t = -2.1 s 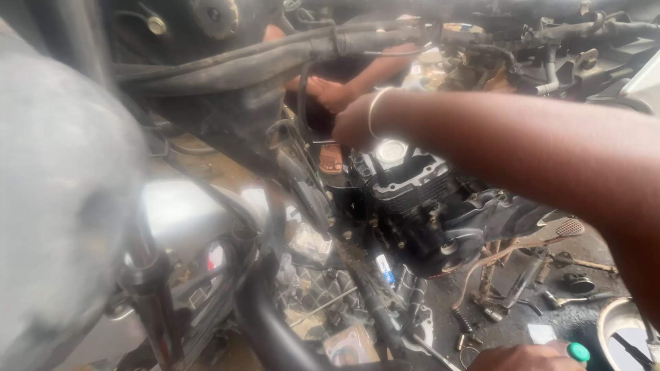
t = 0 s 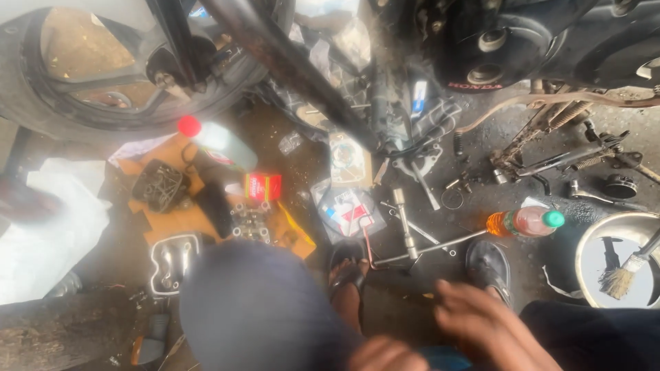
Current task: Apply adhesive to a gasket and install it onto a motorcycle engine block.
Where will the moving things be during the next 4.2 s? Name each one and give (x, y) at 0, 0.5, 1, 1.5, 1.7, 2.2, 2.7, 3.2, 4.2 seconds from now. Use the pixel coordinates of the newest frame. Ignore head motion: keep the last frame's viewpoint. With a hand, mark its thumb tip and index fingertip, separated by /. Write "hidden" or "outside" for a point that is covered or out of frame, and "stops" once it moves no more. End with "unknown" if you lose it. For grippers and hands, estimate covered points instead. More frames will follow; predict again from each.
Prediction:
clear gasket kit packet with tan backing: (351, 160) (351, 160) (350, 157) (433, 256) (590, 327) hidden (578, 151) (615, 95) (534, 187)
silver metal cylinder gasket: hidden hidden hidden (452, 254) (488, 257) (499, 254) (498, 237) (529, 227) (521, 205)
right hand: (454, 346)/(445, 312) (387, 214)/(384, 209) (370, 173)/(372, 172) (505, 262)/(507, 233) (538, 269)/(548, 233) (553, 266)/(562, 250) (551, 250)/(537, 237) (600, 198)/(584, 191) (591, 184)/(583, 167)

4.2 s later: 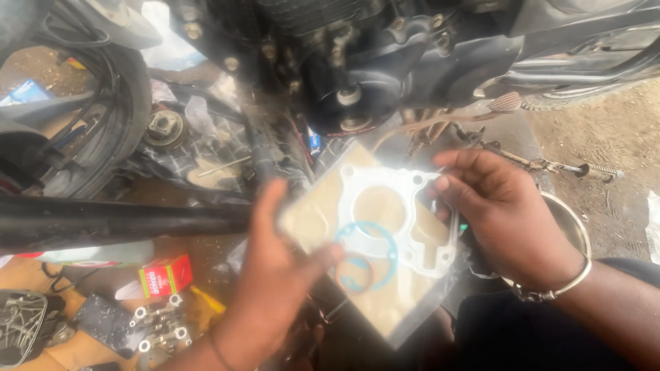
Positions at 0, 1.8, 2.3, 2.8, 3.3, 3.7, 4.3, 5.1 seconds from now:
clear gasket kit packet with tan backing: (366, 247) (197, 167) (217, 162) stops
silver metal cylinder gasket: (397, 216) hidden hidden (412, 194) (397, 250) (246, 334) (135, 311) (382, 277)
blue and white adhesive tube: (221, 287) (221, 287) (221, 287) (221, 287) (221, 287) (221, 287) (258, 284) hidden
left hand: (340, 251)/(295, 188) (229, 213)/(232, 211) (225, 204)/(222, 199) (268, 210)/(270, 202) (367, 282)/(360, 290) (199, 359)/(201, 353) (108, 326)/(73, 225) (400, 367)/(375, 314)

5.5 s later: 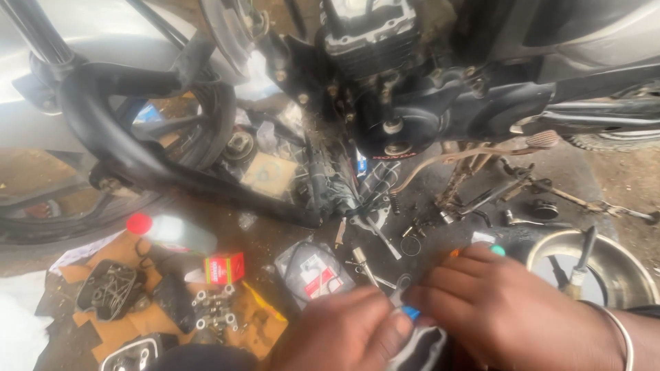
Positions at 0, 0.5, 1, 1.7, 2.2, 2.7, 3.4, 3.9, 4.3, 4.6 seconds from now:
silver metal cylinder gasket: (418, 348) (436, 313) (411, 295) (396, 304) (387, 298) (380, 272) (425, 243) (420, 253) (397, 248) (390, 255)
blue and white adhesive tube: (412, 312) (408, 180) (421, 171) (336, 214) (346, 260) (423, 263) (359, 328) (383, 308) (423, 296) (448, 325)
left hand: (404, 322)/(383, 332) (415, 280)/(409, 322) (386, 249)/(385, 294) (382, 257)/(379, 297) (361, 240)/(363, 282) (353, 222)/(358, 255) (402, 220)/(415, 247) (400, 219)/(407, 247) (387, 223)/(376, 244) (371, 220)/(367, 245)
right hand: (443, 338)/(423, 308) (460, 302)/(438, 268) (476, 274)/(465, 257) (446, 288)/(427, 266) (446, 296)/(428, 275) (467, 268)/(452, 247) (427, 297)/(410, 261) (434, 295)/(440, 291) (456, 295)/(444, 276) (444, 284)/(435, 266)

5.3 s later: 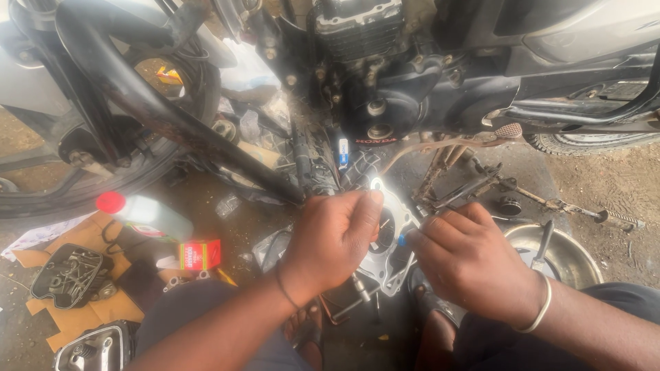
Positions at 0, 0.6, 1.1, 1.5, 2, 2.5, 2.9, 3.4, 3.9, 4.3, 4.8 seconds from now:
silver metal cylinder gasket: (390, 237) (370, 225) (366, 205) (369, 205) (364, 201) (349, 191) (349, 191) (352, 191) (344, 186) (342, 182) (355, 186)
blue and white adhesive tube: (404, 240) (459, 225) (450, 213) (468, 192) (442, 196) (424, 209) (422, 204) (422, 198) (418, 212) (415, 228) (413, 226)
left hand: (378, 194)/(375, 225) (355, 182)/(348, 208) (337, 166)/(341, 199) (338, 164)/(342, 200) (328, 160)/(337, 196) (307, 154)/(322, 191) (305, 154)/(322, 192) (304, 156)/(322, 191) (294, 151)/(313, 186) (285, 146)/(306, 185) (309, 149)/(325, 187)
right hand: (423, 254)/(410, 239) (462, 245)/(465, 230) (465, 226)/(440, 211) (481, 207)/(462, 204) (457, 206)/(439, 211) (443, 228)/(434, 205) (439, 221)/(436, 202) (447, 219)/(444, 202) (449, 228)/(437, 209) (450, 241)/(433, 222) (434, 234)/(417, 208)

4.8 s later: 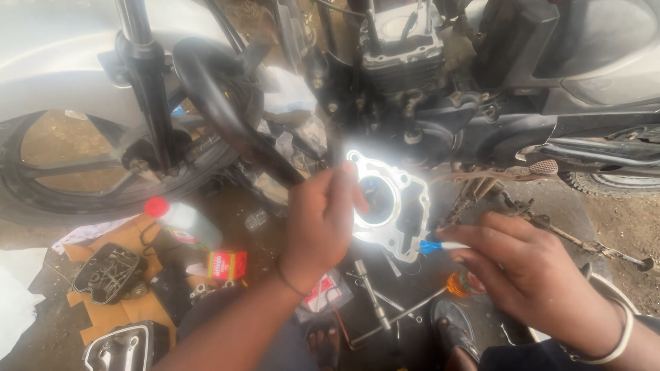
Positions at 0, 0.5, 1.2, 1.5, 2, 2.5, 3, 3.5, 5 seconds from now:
silver metal cylinder gasket: (387, 204) (385, 206) (386, 207) (416, 252) (427, 262) (406, 219) (396, 205) (397, 214) (388, 226)
blue and white adhesive tube: (439, 246) (406, 241) (461, 213) (446, 210) (436, 227) (428, 228) (428, 231) (424, 243) (413, 250)
left hand: (347, 168)/(358, 204) (353, 169)/(362, 205) (354, 170)/(362, 201) (393, 211)/(394, 236) (414, 241)/(406, 245) (401, 242)/(398, 225) (399, 244)/(391, 238) (400, 256)/(388, 252) (394, 264)/(378, 255)
right hand: (460, 256)/(445, 230) (421, 248)/(417, 236) (474, 227)/(470, 215) (464, 217)/(456, 201) (459, 232)/(447, 217) (441, 243)/(446, 223) (436, 224)/(431, 215) (435, 256)/(438, 235) (428, 262)/(425, 247)

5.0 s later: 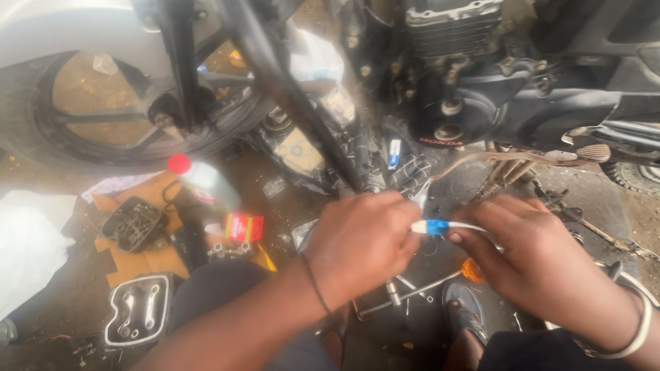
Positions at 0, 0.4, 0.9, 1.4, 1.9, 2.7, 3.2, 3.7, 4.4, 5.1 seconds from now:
silver metal cylinder gasket: (418, 201) (365, 253) (304, 315) (386, 308) (447, 290) (465, 236) (469, 223) (479, 218) (472, 216) (478, 206)
blue and white adhesive tube: (444, 227) (451, 324) (350, 153) stops
left hand: (421, 241)/(403, 231) (384, 307)/(324, 294) (334, 273)/(306, 279) (388, 252)/(374, 280) (445, 216)/(437, 244) (476, 179)/(437, 235) (476, 168)/(434, 227) (477, 162)/(438, 221) (465, 153)/(443, 214) (471, 146)/(442, 210)
right hand: (457, 243)/(455, 226) (466, 313)/(469, 315) (374, 217)/(378, 224) (437, 254)/(408, 253) (453, 239)/(446, 251) (482, 238)/(473, 243) (501, 216)/(503, 213) (525, 225)/(526, 219) (482, 216)/(488, 221) (516, 182)/(521, 174)

